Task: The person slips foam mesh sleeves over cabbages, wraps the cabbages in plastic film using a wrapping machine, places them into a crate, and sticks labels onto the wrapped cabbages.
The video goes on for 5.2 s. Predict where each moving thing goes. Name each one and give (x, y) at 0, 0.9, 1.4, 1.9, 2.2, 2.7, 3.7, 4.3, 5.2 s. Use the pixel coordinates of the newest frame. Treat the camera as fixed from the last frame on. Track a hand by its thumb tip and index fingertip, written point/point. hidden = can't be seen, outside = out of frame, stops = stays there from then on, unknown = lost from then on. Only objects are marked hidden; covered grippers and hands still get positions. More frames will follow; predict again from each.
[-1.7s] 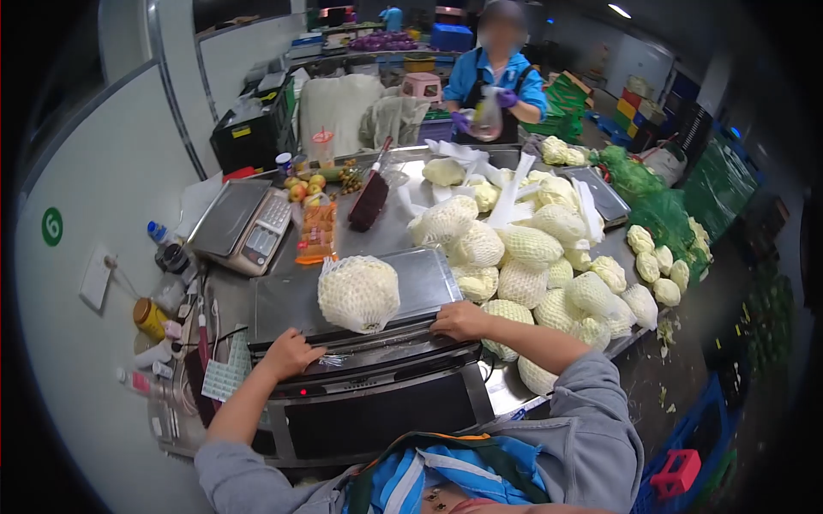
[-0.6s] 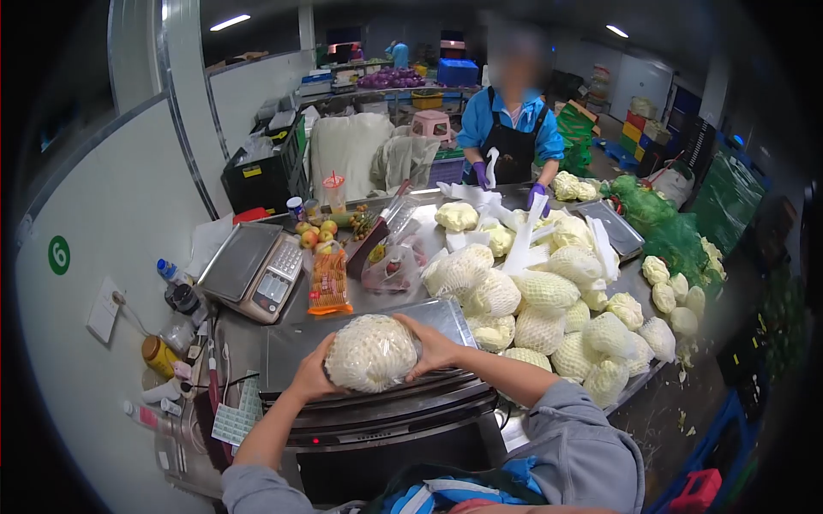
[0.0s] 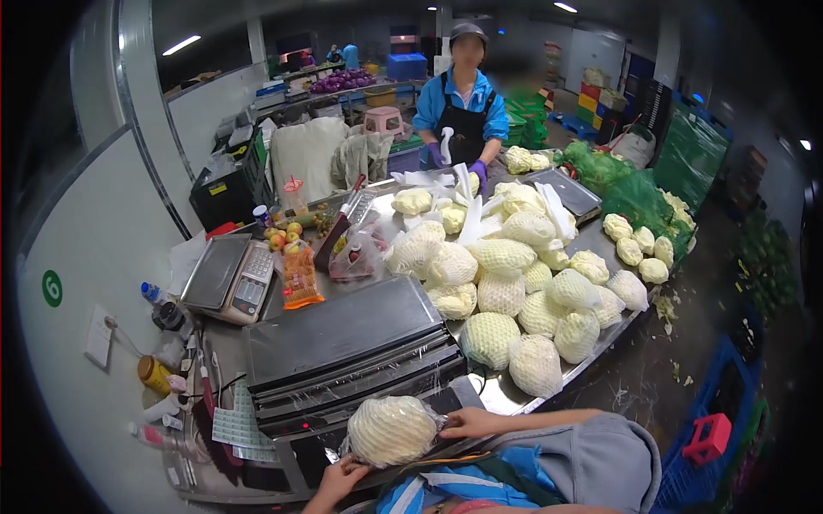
cabbage in white foam mesh: (391, 430) (415, 475) (449, 471) (417, 472) outside outside hidden hidden hidden
cabbage in white foam mesh: (417, 248) (417, 248) (417, 248) hidden hidden hidden (419, 247) (424, 209) (333, 307)
left hand: (362, 465)/(365, 461) (392, 467)/(407, 464) (424, 457)/(432, 451) (403, 481)/(382, 458) outside outside (414, 429)/(416, 425) (411, 415)/(412, 410) (316, 325)/(294, 314)
right hand: (443, 434)/(445, 428) (420, 465)/(415, 468) (451, 456)/(421, 456) (415, 450)/(406, 458) (388, 502)/(373, 488) (392, 510)/(376, 502) (430, 262)/(420, 235) (432, 207)/(444, 195) (344, 285)/(343, 274)

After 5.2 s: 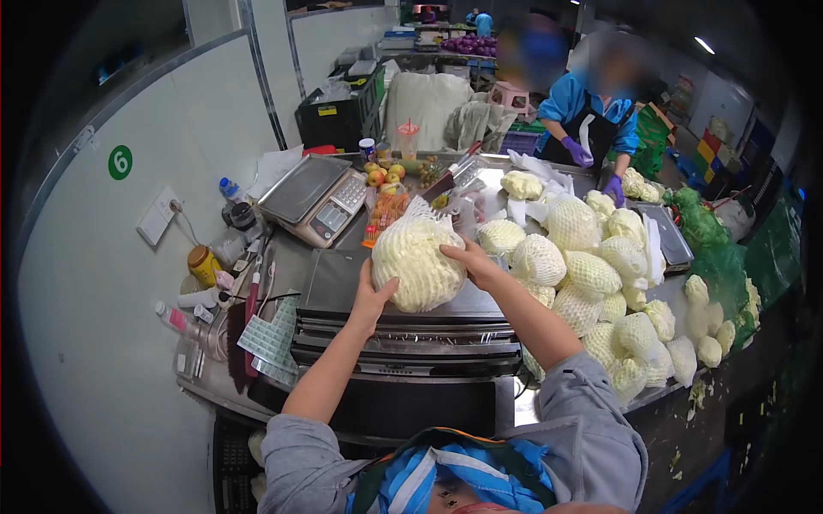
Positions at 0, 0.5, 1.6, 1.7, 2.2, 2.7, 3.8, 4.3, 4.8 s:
cabbage in white foam mesh: (418, 263) (416, 272) (419, 284) (419, 284) (424, 276) (429, 400) (441, 451) (420, 479) (357, 467)
left hand: (397, 276)/(376, 257) (382, 272)/(387, 242) (322, 227)/(333, 225) (374, 234)/(379, 240) (394, 309)/(398, 260) (383, 398)/(387, 396) (400, 459)/(403, 465) (413, 445)/(422, 441) (346, 478)/(346, 457)
right hand: (441, 246)/(441, 235) (442, 287)/(432, 265) (511, 226)/(501, 228) (462, 238)/(465, 238) (451, 313)/(446, 250) (464, 405)/(455, 378) (470, 444)/(465, 454) (434, 466)/(433, 458) (383, 455)/(378, 434)

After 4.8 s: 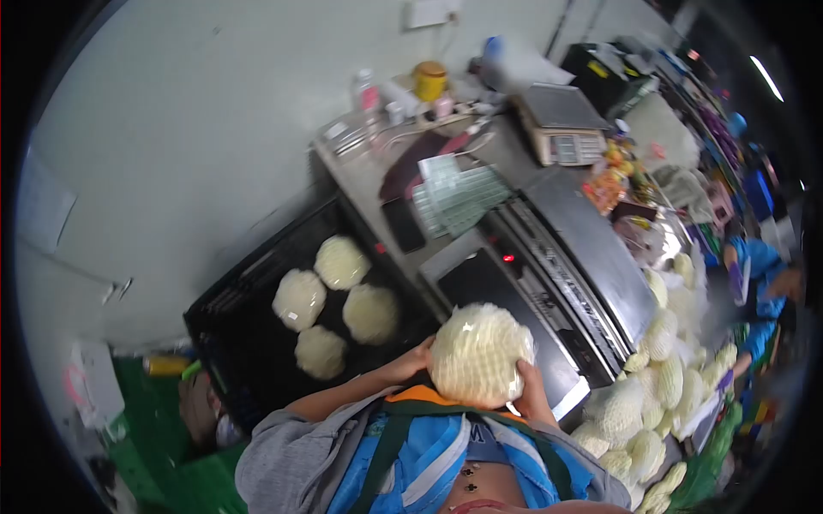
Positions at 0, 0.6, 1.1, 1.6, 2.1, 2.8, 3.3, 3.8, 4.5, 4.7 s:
cabbage in white foam mesh: (481, 356) (247, 321) (258, 320) hidden hidden hidden hidden hidden hidden hidden
cabbage in white foam mesh: (617, 409) (617, 409) (617, 409) (623, 412) (633, 415) (643, 314) (617, 275) stops
left hand: (441, 354)/(449, 335) (242, 340)/(252, 334) (280, 319)/(285, 327) (451, 239)/(446, 233) (549, 289)/(552, 279) (656, 323)/(652, 280) (604, 256)/(607, 247) (555, 250)/(566, 258) (616, 247)/(616, 239) (591, 272)/(630, 241)
right hand: (511, 364)/(506, 341) (433, 346)/(427, 336) (481, 346)/(475, 338) (631, 398)/(648, 402) (627, 417)/(655, 413) (675, 339)/(665, 327) (642, 287)/(654, 287) (618, 352)/(619, 340) (638, 307)/(659, 279) (620, 319)/(651, 277)

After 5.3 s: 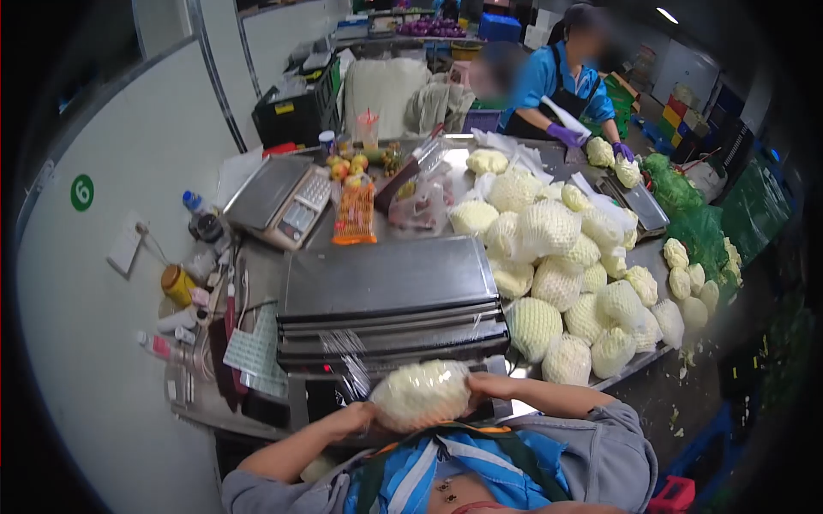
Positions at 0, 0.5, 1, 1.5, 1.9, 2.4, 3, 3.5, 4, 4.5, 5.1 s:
cabbage in white foam mesh: (420, 394) (439, 431) (460, 446) (402, 448) outside outside hidden hidden hidden hidden hidden
cabbage in white foam mesh: (548, 229) (548, 229) (548, 229) (548, 229) (548, 229) (548, 229) (548, 229) (546, 229) (509, 219) (402, 269) (402, 270)
left hand: (377, 407)/(383, 414) (364, 445)/(373, 461) (448, 441)/(458, 446) (362, 470)/(366, 450) outside outside (352, 426)/(356, 424) (420, 403)/(423, 402) (452, 295)/(420, 261) (379, 255)/(367, 244) (326, 340)/(335, 333)
right hand: (462, 380)/(452, 390) (498, 415)/(502, 427) (455, 435)/(445, 432) (418, 429)/(407, 416) (366, 489)/(357, 479) (378, 476)/(370, 464) (533, 326)/(544, 305) (548, 241)/(542, 213) (553, 241)/(536, 229) (429, 283)/(439, 287) (473, 330)/(471, 325)

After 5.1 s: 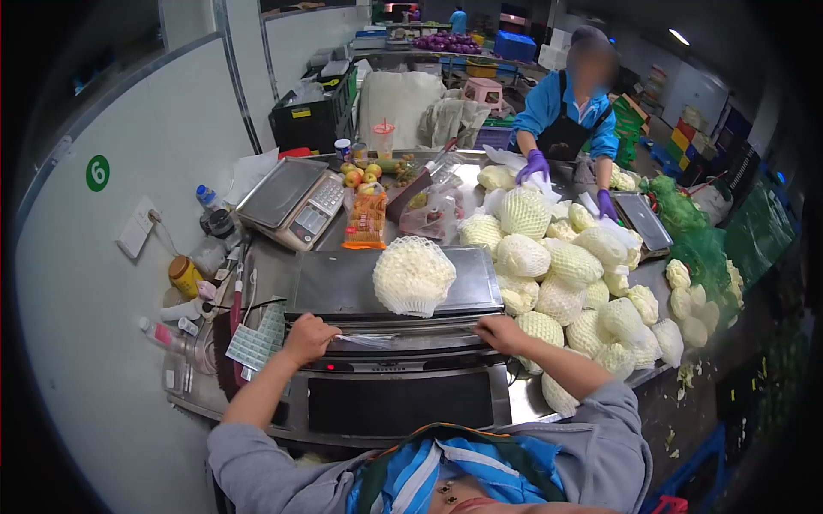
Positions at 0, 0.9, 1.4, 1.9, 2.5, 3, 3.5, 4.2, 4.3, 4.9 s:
cabbage in white foam mesh: (413, 275) (414, 279) (427, 385) (448, 436) (543, 432) (572, 282) (575, 313) (555, 337) (557, 338) (548, 333)
cabbage in white foam mesh: (561, 392) (561, 392) (561, 392) (561, 392) (561, 392) (561, 392) (566, 380) (605, 386) (608, 378) (413, 280)
left hand: (334, 338)/(343, 331) (382, 315)/(377, 255) (377, 422)/(379, 419) (426, 442)/(434, 446) (501, 433)/(505, 423) (502, 426)/(503, 421) (525, 399)/(531, 376) (552, 362)/(563, 330) (552, 370)/(553, 328) (385, 301)/(369, 282)
right hand: (478, 336)/(476, 332) (446, 316)/(448, 256) (483, 402)/(469, 408) (458, 437)/(451, 443) (547, 416)/(531, 405) (585, 375)/(590, 378) (581, 378)/(584, 384) (618, 385)/(620, 370) (625, 381)/(625, 363) (433, 285)/(449, 263)

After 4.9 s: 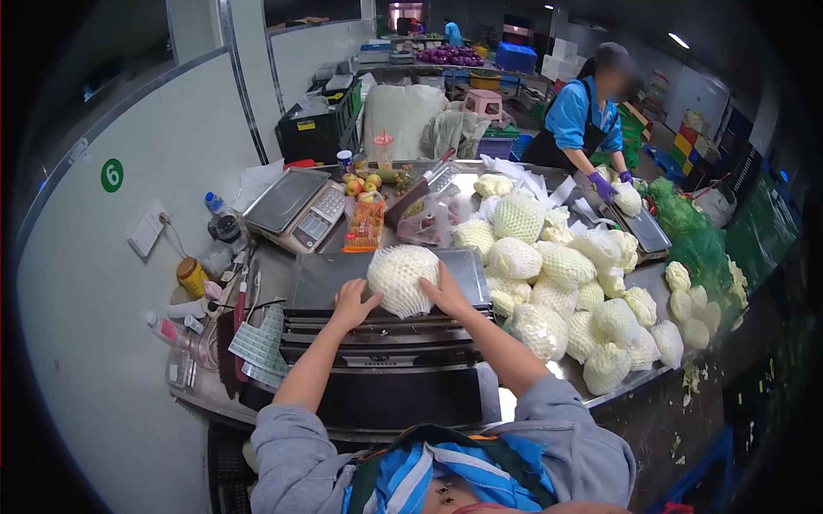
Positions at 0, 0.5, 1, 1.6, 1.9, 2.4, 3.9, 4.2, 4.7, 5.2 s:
cabbage in white foam mesh: (404, 279) (406, 279) (406, 279) (409, 339) (411, 395) (427, 444) (564, 389) stops
cabbage in white foam mesh: (617, 321) (617, 321) (617, 321) (617, 321) (617, 321) (617, 321) (614, 314) (615, 285) (401, 285) (397, 284)
left hand: (376, 297)/(362, 279) (338, 328)/(348, 323) (372, 266)/(377, 261) (376, 367)/(373, 322) (370, 399)/(386, 411) (377, 446)/(383, 458) (499, 417)/(500, 412) (489, 386)/(493, 377) (377, 271)/(368, 257) (332, 325)/(346, 322)
right hand: (421, 282)/(437, 263) (466, 329)/(458, 322) (428, 262)/(430, 248) (445, 358)/(434, 303) (452, 378)/(438, 398) (461, 428)/(460, 439) (616, 318)/(622, 296) (637, 288)/(636, 285) (419, 291)/(437, 288) (474, 327)/(455, 320)

